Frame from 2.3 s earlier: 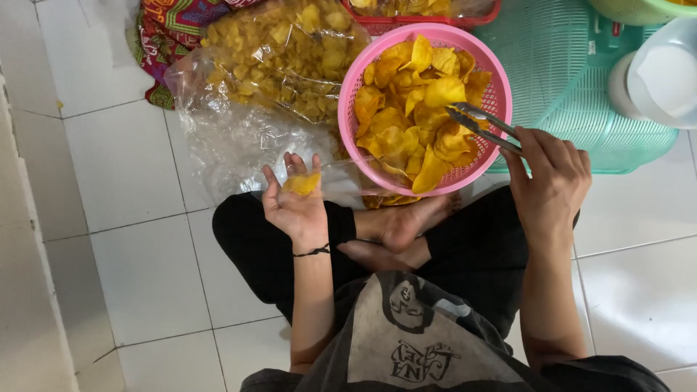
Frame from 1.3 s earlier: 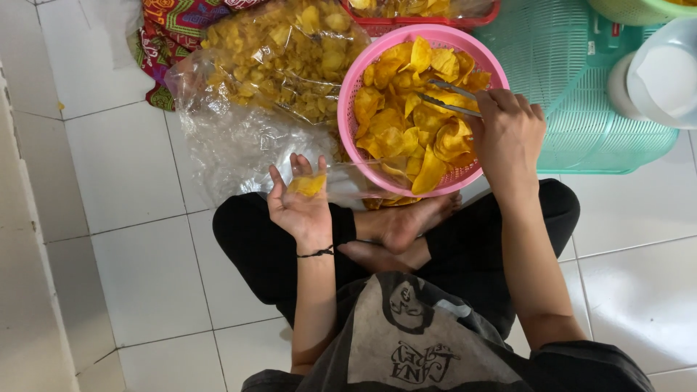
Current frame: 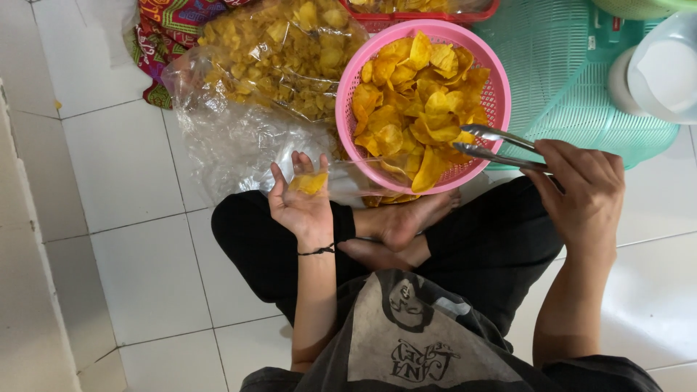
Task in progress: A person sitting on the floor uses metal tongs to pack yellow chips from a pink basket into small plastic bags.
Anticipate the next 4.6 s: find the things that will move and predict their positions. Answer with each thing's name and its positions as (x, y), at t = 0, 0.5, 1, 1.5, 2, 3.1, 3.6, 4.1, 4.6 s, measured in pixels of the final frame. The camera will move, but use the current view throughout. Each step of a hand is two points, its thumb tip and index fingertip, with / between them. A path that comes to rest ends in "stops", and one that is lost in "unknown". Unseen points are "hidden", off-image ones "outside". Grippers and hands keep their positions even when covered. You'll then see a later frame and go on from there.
metal tongs: (509, 149) (501, 148) (488, 113) (516, 144) (505, 189) (453, 192) (443, 189) (438, 200) (438, 202)
small clear plastic bag: (338, 180) (339, 180) (340, 182) (348, 177) (375, 185) (398, 196) (390, 187) stops
yellow chip: hidden hidden hidden hidden (420, 191) (372, 188) (369, 180) stops
left hand: (280, 179)/(272, 166) (279, 179)/(271, 165) (281, 181)/(273, 166) (286, 175)/(276, 163) (311, 174)/(288, 148) (344, 179)/(316, 142) (363, 184)/(318, 138) (360, 176)/(317, 137) (360, 178)/(319, 139)
right hand: (527, 169)/(539, 144) (514, 163)/(526, 140) (499, 125)/(505, 100) (544, 155)/(555, 136) (544, 196)/(542, 177) (483, 202)/(485, 188) (476, 200)/(476, 181) (467, 212)/(470, 195) (466, 213)/(466, 194)

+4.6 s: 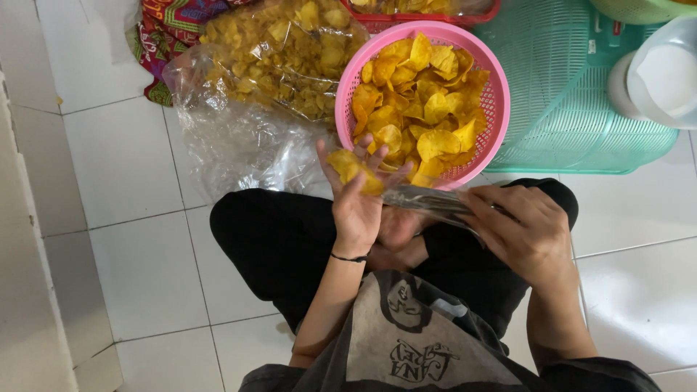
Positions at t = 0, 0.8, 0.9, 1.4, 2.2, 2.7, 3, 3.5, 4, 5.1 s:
metal tongs: (441, 203) (444, 192) (444, 192) (444, 191) (448, 195) (442, 189) (438, 192) (517, 145) (497, 107) (507, 189)
small clear plastic bag: (392, 191) (392, 186) (393, 186) (396, 187) (395, 187) (393, 183) (388, 181) (351, 175) (348, 180) (354, 174)
yellow chip: hidden hidden hidden hidden (436, 108) (436, 108) (436, 108) (436, 108) (439, 106) (435, 199)
left hand: (363, 177)/(323, 138) (350, 170)/(331, 137) (349, 171)/(332, 137) (356, 174)/(338, 137) (356, 174)/(342, 133) (364, 173)/(344, 135) (350, 164)/(342, 129) (290, 164)/(296, 147) (285, 170)/(293, 152) (292, 163)/(291, 147)
right hand: (469, 214)/(470, 195) (473, 212)/(472, 189) (474, 213)/(474, 188) (475, 206)/(475, 187) (480, 209)/(481, 192) (469, 198)/(469, 186) (470, 203)/(469, 189) (532, 162)/(548, 144) (518, 110)/(517, 91) (526, 205)/(534, 174)

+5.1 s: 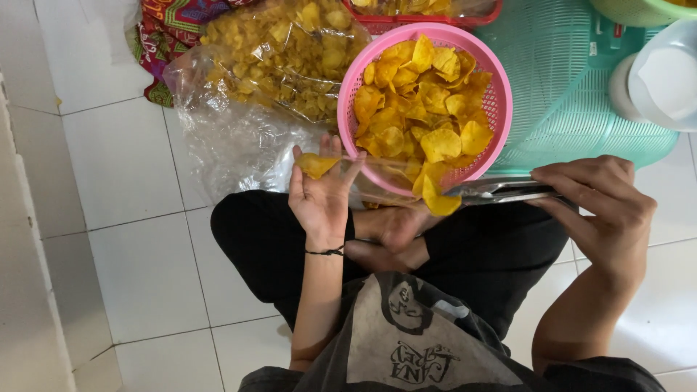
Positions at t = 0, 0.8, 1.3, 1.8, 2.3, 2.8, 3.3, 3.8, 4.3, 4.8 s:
metal tongs: (512, 191) (449, 189) (452, 184) (447, 183) (481, 185) (499, 89) (485, 69) (509, 107) (523, 191) (464, 185)
small clear plastic bag: (357, 175) (392, 184) (396, 183) (402, 185) (377, 179) (354, 175) (355, 175) (356, 172) (364, 173) (389, 177)
yellow chip: (440, 200) (384, 186) (373, 176) (376, 177) (344, 170) (330, 172) (332, 173) (332, 171) (337, 169) (361, 172)
yellow chip: hidden hidden hidden hidden hidden hidden (443, 63) (458, 102) (449, 188) (396, 179)
left hand: (296, 164)/(295, 148) (329, 166)/(325, 138) (333, 166)/(326, 138) (342, 167)/(335, 136) (322, 166)/(319, 143) (302, 167)/(304, 143) (304, 167)/(307, 143) (304, 167)/(308, 144) (312, 165)/(303, 145) (334, 164)/(321, 139)
right hand: (530, 207)/(539, 176) (481, 191)/(481, 179) (482, 191)/(486, 174) (477, 189)/(479, 174) (508, 198)/(522, 177) (514, 106)/(523, 81) (507, 70)/(504, 62) (519, 128)/(536, 104) (549, 203)/(567, 188) (488, 194)/(500, 178)

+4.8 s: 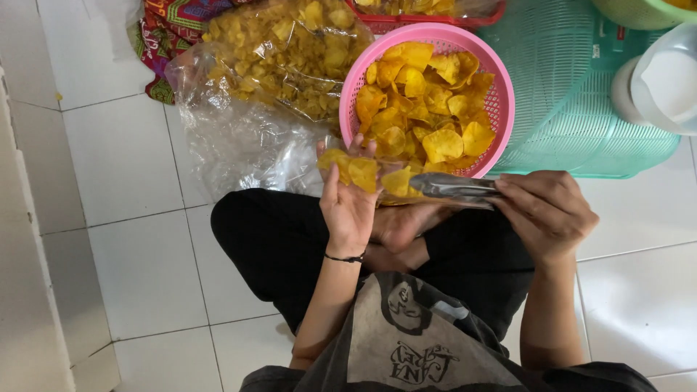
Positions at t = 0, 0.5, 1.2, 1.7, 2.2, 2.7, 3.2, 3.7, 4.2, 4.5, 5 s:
metal tongs: (466, 188) (458, 188) (455, 192) (456, 191) (446, 194) (443, 191) (438, 192) stops
yellow chip: (397, 182) (392, 182) (391, 185) (392, 185) (385, 191) (381, 185) (375, 183) (372, 184) (367, 182) stops
left hand: (335, 165)/(322, 140) (361, 176)/(323, 138) (357, 174)/(321, 134) (318, 157)/(328, 132) (323, 157)/(331, 129) (327, 159)/(334, 131) (330, 159)/(335, 129) (333, 156)/(335, 128) (335, 157)/(333, 129) (323, 159)/(329, 130) (330, 159)/(327, 128)
right hand: (490, 197)/(502, 182) (480, 194)/(490, 181) (477, 199)/(489, 186) (481, 201)/(490, 188) (467, 193)/(475, 191) (474, 189)/(475, 187) (469, 191)/(467, 190) (459, 195)/(460, 192) (465, 194)/(465, 195) (463, 194)/(463, 192) (460, 198)/(464, 193)

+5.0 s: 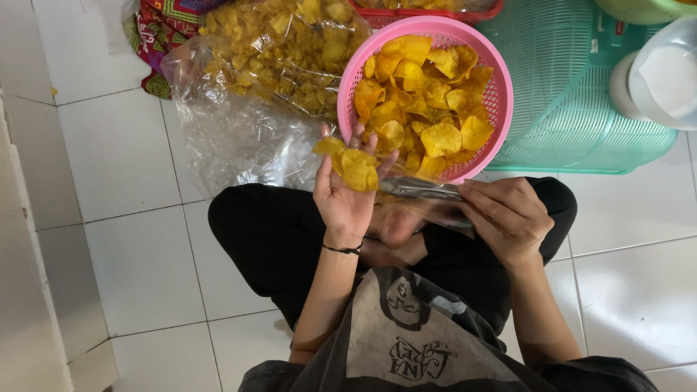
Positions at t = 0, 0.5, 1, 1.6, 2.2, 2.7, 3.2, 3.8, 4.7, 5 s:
metal tongs: (435, 192) (433, 188) (433, 190) (435, 187) (516, 130) (470, 75) (490, 79) (489, 127) (484, 74) (492, 93)
small clear plastic bag: (387, 182) (384, 181) (383, 180) (381, 180) (355, 173) (357, 174) stops
left hand: (327, 154)/(324, 122) (329, 156)/(322, 121) (329, 156)/(322, 123) (325, 154)/(332, 132) (304, 159)/(308, 154) (304, 160)/(302, 148) stops
right hand: (458, 193)/(463, 187) (457, 190)/(461, 182) (461, 190)/(462, 186) (462, 188)/(464, 183) (519, 155)/(542, 126) (488, 94)/(493, 68) (499, 101)/(511, 75) (494, 143)/(505, 119) (508, 87)/(506, 68) (508, 101)/(515, 89)

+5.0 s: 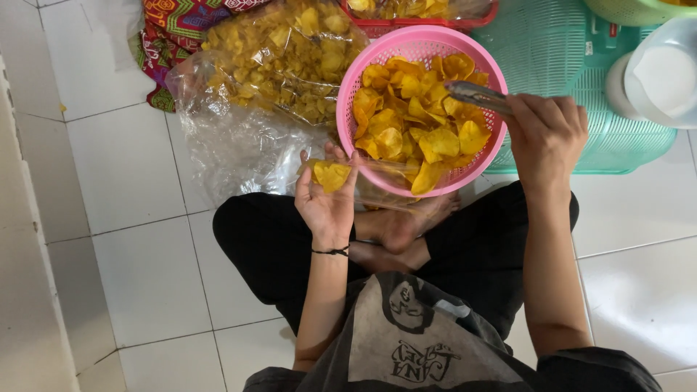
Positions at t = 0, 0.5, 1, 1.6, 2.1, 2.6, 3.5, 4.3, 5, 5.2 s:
metal tongs: (488, 99) (520, 191) (492, 195) (479, 190) (444, 187) (458, 191) (445, 191) (448, 188) (439, 191) (438, 195)
small clear plastic bag: (360, 182) (360, 177) (371, 184) (377, 184) (384, 182) (383, 184) (395, 192) (395, 188) (388, 184) (389, 185)
yellow chip: (440, 95) (466, 198) (434, 202) (417, 189) (387, 187) (392, 189) (377, 186) (373, 181) stops
left hand: (308, 168)/(303, 153) (309, 166)/(303, 152) (321, 166)/(316, 148) (322, 167)/(320, 152) (334, 167)/(328, 140) (331, 168)/(315, 143) (348, 172)/(330, 139) (343, 169)/(328, 140) (351, 167)/(339, 137) (357, 173)/(325, 136)
right hand: (504, 106)/(510, 94) (532, 203)/(558, 181) (509, 210)/(525, 184) (502, 204)/(515, 186) (470, 197)/(477, 180) (491, 203)/(494, 185) (476, 199)/(479, 186) (480, 199)/(481, 185) (472, 195)/(471, 187) (473, 203)/(476, 189)

